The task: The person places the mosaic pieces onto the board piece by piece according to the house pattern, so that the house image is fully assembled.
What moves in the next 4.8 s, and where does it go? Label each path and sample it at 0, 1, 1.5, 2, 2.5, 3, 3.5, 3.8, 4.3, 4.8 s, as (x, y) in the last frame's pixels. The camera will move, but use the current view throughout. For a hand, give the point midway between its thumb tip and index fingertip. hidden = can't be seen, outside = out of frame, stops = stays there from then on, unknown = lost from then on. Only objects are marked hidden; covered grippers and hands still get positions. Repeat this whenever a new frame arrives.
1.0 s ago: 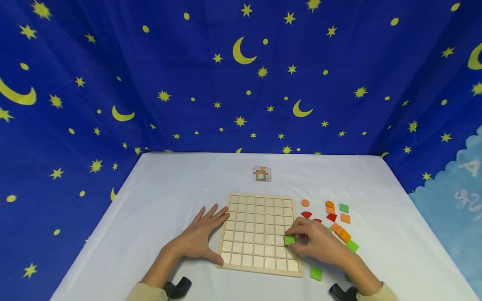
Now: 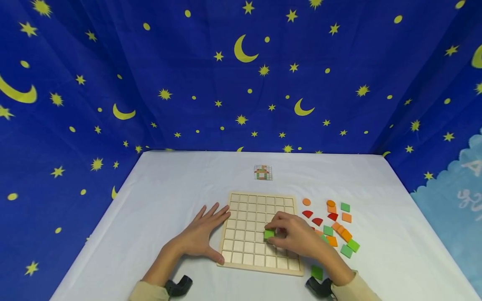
lime green square tile: (269, 235) (252, 235) (245, 235) (241, 235) stops
right hand: (265, 236) (247, 236) (241, 236) (236, 236) (235, 236) (244, 239) (265, 241) (280, 239) (309, 235) (325, 236)

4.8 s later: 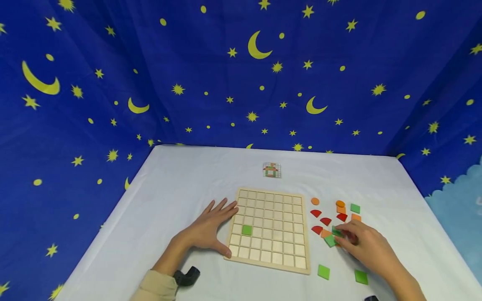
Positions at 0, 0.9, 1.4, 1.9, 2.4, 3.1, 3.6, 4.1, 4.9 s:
mint green square tile: (330, 241) (331, 238) (326, 238) (315, 238) (303, 238) (289, 238) (278, 240) (266, 241) (251, 242)
right hand: (333, 236) (328, 240) (324, 240) (312, 240) (301, 240) (286, 241) (275, 242) (264, 243) (246, 243)

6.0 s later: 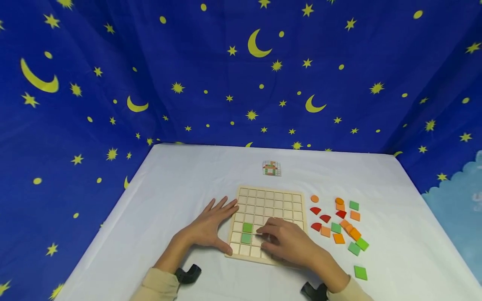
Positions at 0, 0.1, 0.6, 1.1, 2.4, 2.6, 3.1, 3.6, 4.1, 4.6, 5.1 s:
lime green square tile: (323, 269) (323, 269) (323, 269) (323, 269) (324, 266) (321, 264) (310, 253) (302, 250) (290, 247) (282, 245) (273, 244)
right hand: (257, 240) (262, 240) (283, 242) (303, 249) (319, 269) (316, 268) (307, 257) (298, 253) (287, 250) (278, 248) (270, 246)

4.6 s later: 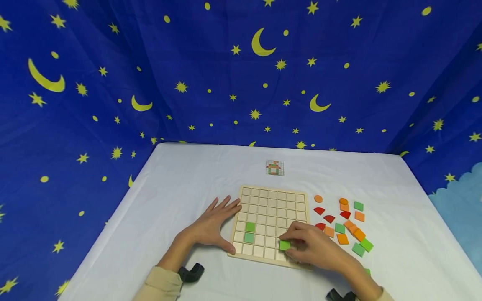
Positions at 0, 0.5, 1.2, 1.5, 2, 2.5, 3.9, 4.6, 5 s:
lime green square tile: (285, 245) (276, 244) (265, 245) (259, 245) (250, 248) stops
right hand: (281, 248) (272, 246) (261, 248) (255, 247) (246, 251) (244, 252) (254, 249) (274, 246) (293, 243)

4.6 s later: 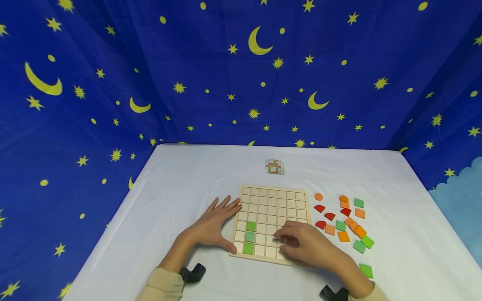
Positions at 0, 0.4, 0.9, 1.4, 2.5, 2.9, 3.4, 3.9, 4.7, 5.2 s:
salmon square tile: (330, 229) (330, 229) (330, 230) (330, 230) (328, 233) (323, 232) (313, 233) (302, 237) (282, 240) (271, 245)
right hand: (275, 244) (294, 241) (320, 240) (327, 232) (326, 234) (319, 234) (311, 234) (299, 239) (280, 242) (268, 246)

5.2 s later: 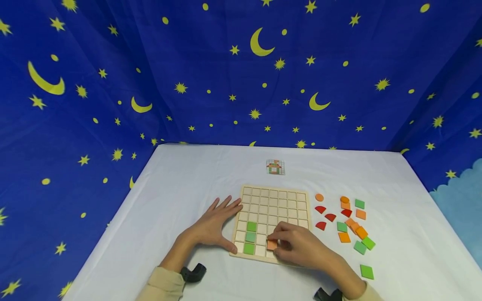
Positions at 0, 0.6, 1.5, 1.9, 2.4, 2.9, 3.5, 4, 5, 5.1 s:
salmon square tile: (272, 245) (264, 249) (260, 251) stops
right hand: (269, 247) (261, 251) (256, 252) (268, 249) (287, 246) (303, 243) (327, 235) (338, 236) stops

